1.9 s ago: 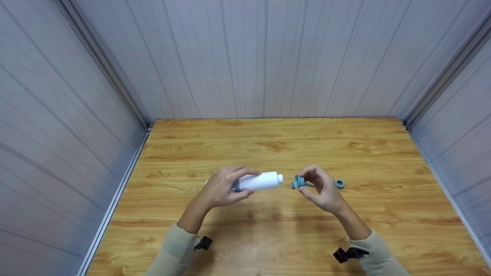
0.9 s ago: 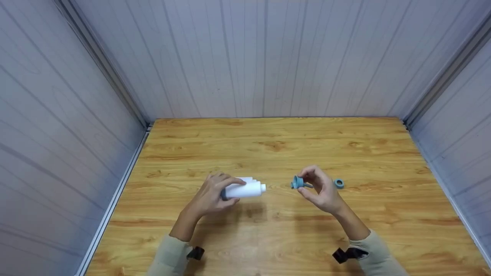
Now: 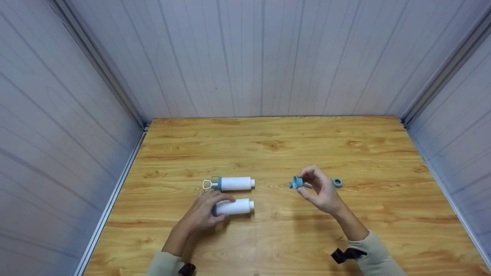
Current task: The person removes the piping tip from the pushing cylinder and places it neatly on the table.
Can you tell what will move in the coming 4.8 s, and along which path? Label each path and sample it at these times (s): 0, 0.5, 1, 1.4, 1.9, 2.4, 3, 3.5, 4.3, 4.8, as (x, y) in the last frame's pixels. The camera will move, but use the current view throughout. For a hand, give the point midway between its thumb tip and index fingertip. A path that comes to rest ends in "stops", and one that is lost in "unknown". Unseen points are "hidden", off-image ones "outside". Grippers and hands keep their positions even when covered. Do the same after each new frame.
blue piping tip: (305, 184) (305, 184) (305, 184) (304, 185) (305, 185) (304, 185) (304, 186) (304, 188) (302, 182) (295, 182)
blue screw ring: (297, 182) (297, 182) (297, 182) (297, 182) (296, 183) (296, 183) (297, 184) (296, 185) (294, 180) (287, 179)
left hand: (229, 206) (233, 211) (234, 209) (234, 209) (233, 209) (232, 209) (232, 209) (238, 200) (257, 184) (267, 180)
right hand: (295, 181) (295, 181) (295, 181) (295, 182) (295, 182) (294, 182) (295, 183) (295, 185) (291, 179) (284, 178)

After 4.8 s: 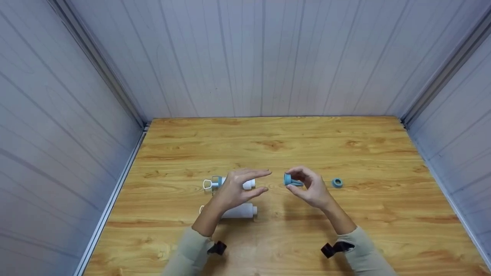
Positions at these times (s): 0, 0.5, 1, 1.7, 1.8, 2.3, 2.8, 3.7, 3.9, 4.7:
blue piping tip: (295, 182) (291, 183) (288, 184) (287, 183) (286, 183) (283, 182) (283, 182) (282, 182) (282, 182) (274, 185)
blue screw ring: (288, 179) (283, 181) (280, 182) (279, 181) (278, 181) (275, 180) (275, 181) (276, 182) (277, 183) (279, 185)

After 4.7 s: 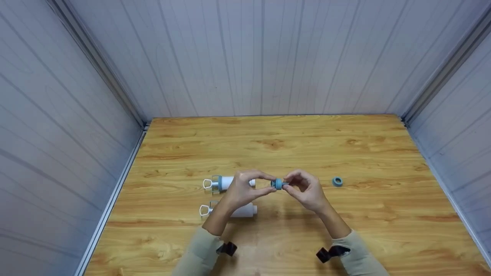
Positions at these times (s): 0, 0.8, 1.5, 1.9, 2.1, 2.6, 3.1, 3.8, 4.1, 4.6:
blue piping tip: (274, 184) (277, 183) (278, 182) (279, 182) (280, 182) (284, 183) (292, 189) (304, 194) (308, 197) (306, 202)
blue screw ring: (279, 184) (282, 183) (284, 181) (285, 181) (287, 181) (299, 181) (312, 184) (335, 186) (336, 192) (339, 198)
left hand: (273, 183) (277, 181) (275, 182) (274, 182) (273, 182) (275, 183) (285, 188) (296, 194) (300, 196) (299, 201)
right hand: (283, 182) (280, 183) (282, 181) (282, 181) (285, 181) (297, 180) (309, 185) (333, 186) (334, 192) (337, 198)

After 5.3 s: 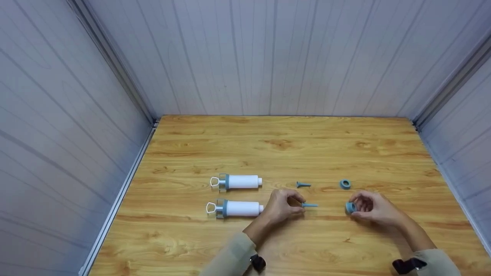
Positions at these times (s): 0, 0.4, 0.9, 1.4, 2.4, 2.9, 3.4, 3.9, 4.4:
left hand: (302, 204) (301, 205) (301, 206) (300, 206) (302, 204) (299, 193) (282, 181) (251, 177) (226, 167)
right hand: (349, 207) (348, 210) (347, 211) (347, 212) (347, 208) (350, 201) (353, 196) (362, 192) (370, 179)

